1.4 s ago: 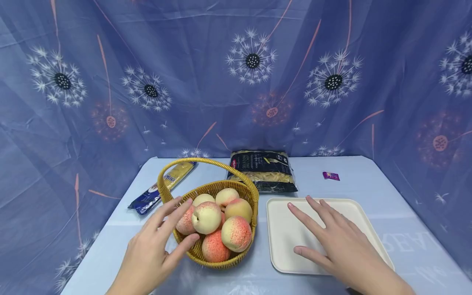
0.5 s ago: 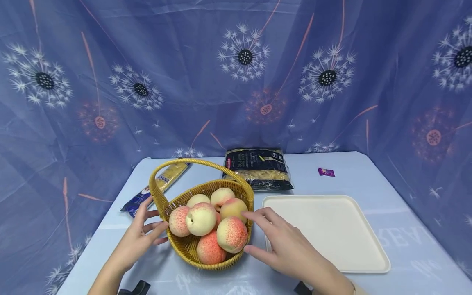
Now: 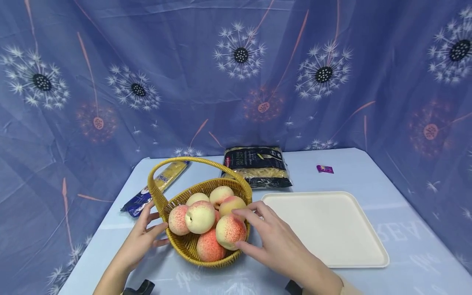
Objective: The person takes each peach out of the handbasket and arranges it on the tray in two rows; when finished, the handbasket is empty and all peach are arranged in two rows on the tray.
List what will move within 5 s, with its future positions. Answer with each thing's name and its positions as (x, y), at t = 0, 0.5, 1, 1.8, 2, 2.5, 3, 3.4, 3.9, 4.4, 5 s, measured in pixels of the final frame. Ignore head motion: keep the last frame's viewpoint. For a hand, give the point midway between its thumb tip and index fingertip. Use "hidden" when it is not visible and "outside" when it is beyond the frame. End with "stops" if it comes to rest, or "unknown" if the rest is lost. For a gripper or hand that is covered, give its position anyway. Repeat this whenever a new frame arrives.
pink speckled peach: (231, 232) (231, 232) (231, 233) (238, 230) (246, 229) (273, 219) (284, 209) (282, 207) (277, 205) stops
right hand: (233, 232) (223, 235) (221, 233) (229, 232) (237, 231) (265, 221) (278, 209) (278, 206) (272, 202) stops

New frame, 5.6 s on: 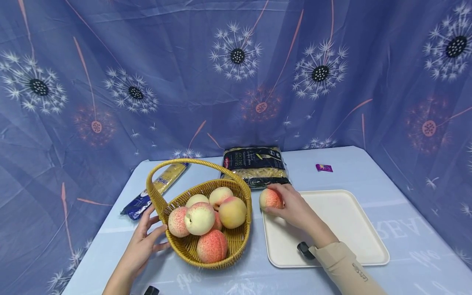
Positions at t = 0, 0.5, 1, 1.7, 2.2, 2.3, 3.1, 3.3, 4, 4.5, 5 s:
right hand: (267, 199) (268, 198) (268, 198) (268, 200) (268, 201) (270, 201) (268, 200) (269, 197) (259, 209) (223, 225) (197, 227)

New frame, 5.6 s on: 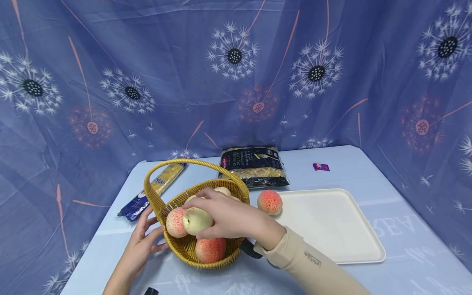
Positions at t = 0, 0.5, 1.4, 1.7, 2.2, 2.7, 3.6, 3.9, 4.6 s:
pale yellow peach: (198, 220) (198, 220) (198, 220) (198, 219) (199, 222) (227, 222) (298, 193) (305, 192) (302, 194)
right hand: (188, 225) (188, 226) (191, 223) (191, 223) (192, 226) (223, 225) (299, 193) (306, 191) (302, 192)

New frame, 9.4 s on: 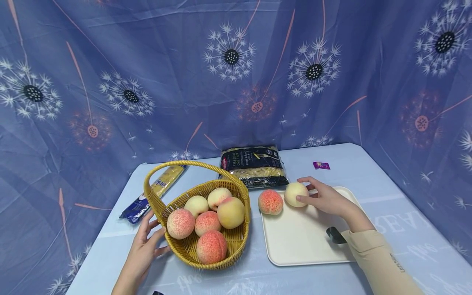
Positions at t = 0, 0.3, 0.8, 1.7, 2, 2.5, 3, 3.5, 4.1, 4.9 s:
right hand: (298, 191) (297, 192) (294, 196) (294, 181) (283, 189) (248, 219) (217, 234) (206, 247) (204, 250) (204, 254)

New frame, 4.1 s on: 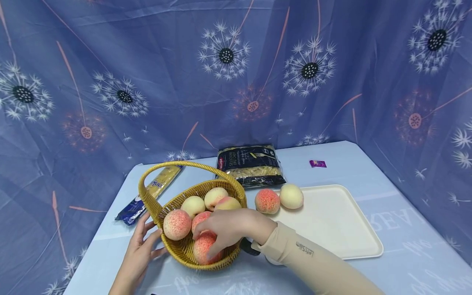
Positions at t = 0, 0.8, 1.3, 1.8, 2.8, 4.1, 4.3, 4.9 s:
red blushed peach: (208, 248) (208, 248) (207, 248) (203, 247) (209, 233) (256, 212) (272, 201) (309, 184)
right hand: (201, 251) (201, 255) (201, 254) (196, 251) (203, 238) (257, 212) (274, 202) (312, 182)

